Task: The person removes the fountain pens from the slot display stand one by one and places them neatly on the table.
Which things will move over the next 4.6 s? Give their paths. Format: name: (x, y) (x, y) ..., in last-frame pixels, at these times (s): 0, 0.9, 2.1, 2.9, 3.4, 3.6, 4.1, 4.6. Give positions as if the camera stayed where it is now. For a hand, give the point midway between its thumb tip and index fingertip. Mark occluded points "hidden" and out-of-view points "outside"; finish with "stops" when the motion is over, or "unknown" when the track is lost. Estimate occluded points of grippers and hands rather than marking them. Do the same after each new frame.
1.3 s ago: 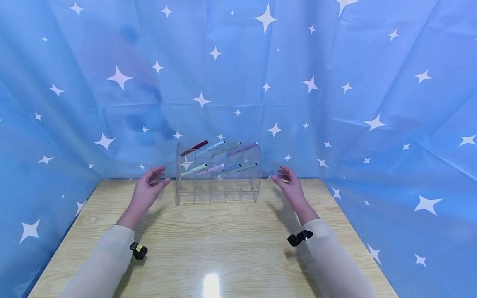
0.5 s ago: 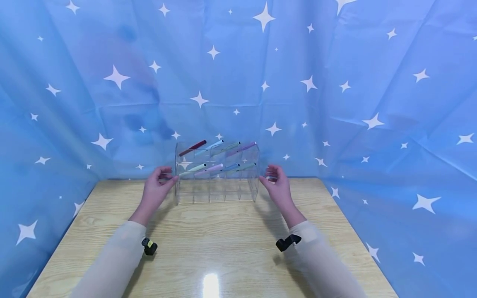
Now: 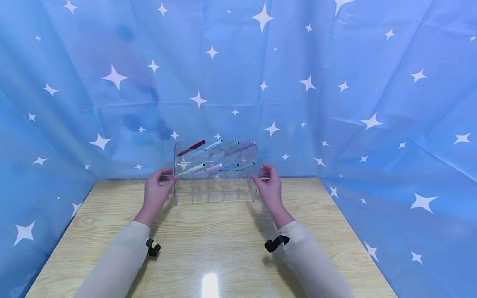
teal fountain pen: (244, 167) (244, 166) (252, 162) (251, 169) (245, 177) (241, 181) (232, 190) (225, 199)
right hand: (262, 170) (252, 164) (267, 155) (265, 158) (255, 165) (251, 168) (241, 177) (230, 186)

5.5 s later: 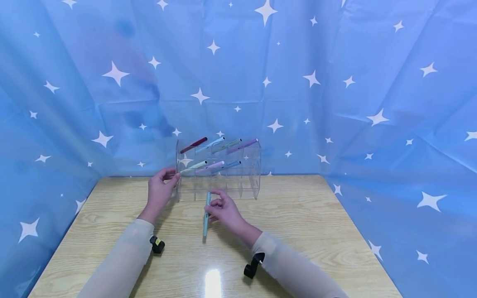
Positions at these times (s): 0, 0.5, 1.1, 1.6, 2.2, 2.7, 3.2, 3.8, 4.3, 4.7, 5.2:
teal fountain pen: (206, 214) (197, 219) (189, 224) (190, 226) (189, 226) stops
right hand: (212, 199) (203, 205) (194, 211) (193, 213) (193, 213) (193, 214) (195, 216) (199, 207) (215, 194) (237, 177) (242, 165)

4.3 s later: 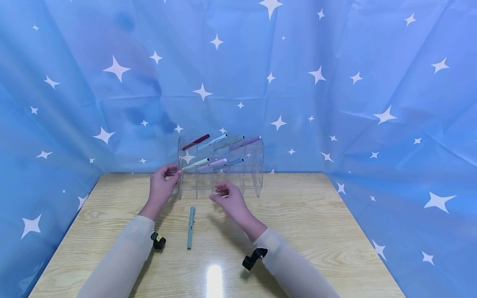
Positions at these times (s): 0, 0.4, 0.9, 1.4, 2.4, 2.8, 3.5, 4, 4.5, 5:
blue fountain pen: (233, 162) (233, 162) (233, 162) (234, 162) (233, 161) (237, 160) (250, 154) (242, 161) (239, 165) (232, 176)
right hand: (217, 192) (240, 175) (245, 163) (241, 160) (236, 162) (239, 160) (250, 153) (249, 154) (245, 158) (237, 171)

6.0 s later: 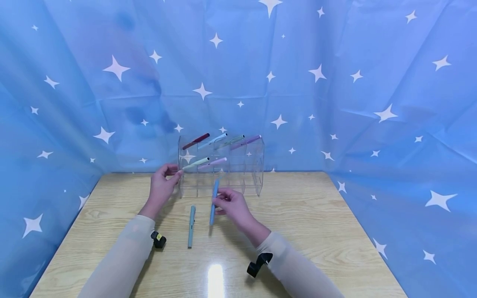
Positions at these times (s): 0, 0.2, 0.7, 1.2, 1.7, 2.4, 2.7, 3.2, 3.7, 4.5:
blue fountain pen: (214, 203) (209, 210) (204, 222) (201, 224) stops
right hand: (218, 196) (213, 203) (206, 216) (204, 217) (203, 217) (204, 216) (205, 216) (207, 213) (223, 189) (230, 162)

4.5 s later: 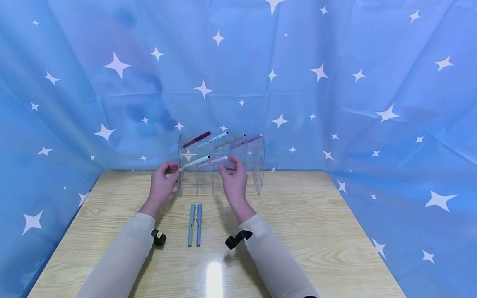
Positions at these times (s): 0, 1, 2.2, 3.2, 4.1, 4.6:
pale lilac fountain pen: (214, 161) (212, 160) (230, 155) (225, 177) (219, 194) (211, 207)
right hand: (231, 161) (223, 157) (243, 148) (234, 165) (225, 181) (217, 195)

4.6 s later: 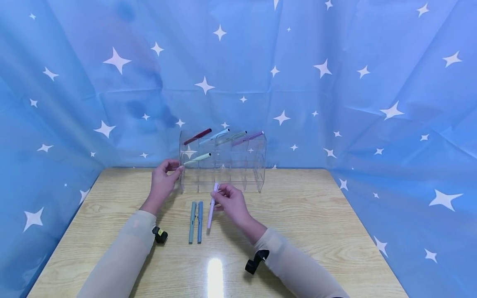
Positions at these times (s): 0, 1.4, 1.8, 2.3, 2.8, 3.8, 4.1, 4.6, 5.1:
pale lilac fountain pen: (212, 205) (206, 219) stops
right hand: (218, 193) (210, 207) (210, 208) (210, 208) (213, 203) (218, 162) (216, 157) (211, 155) (207, 155)

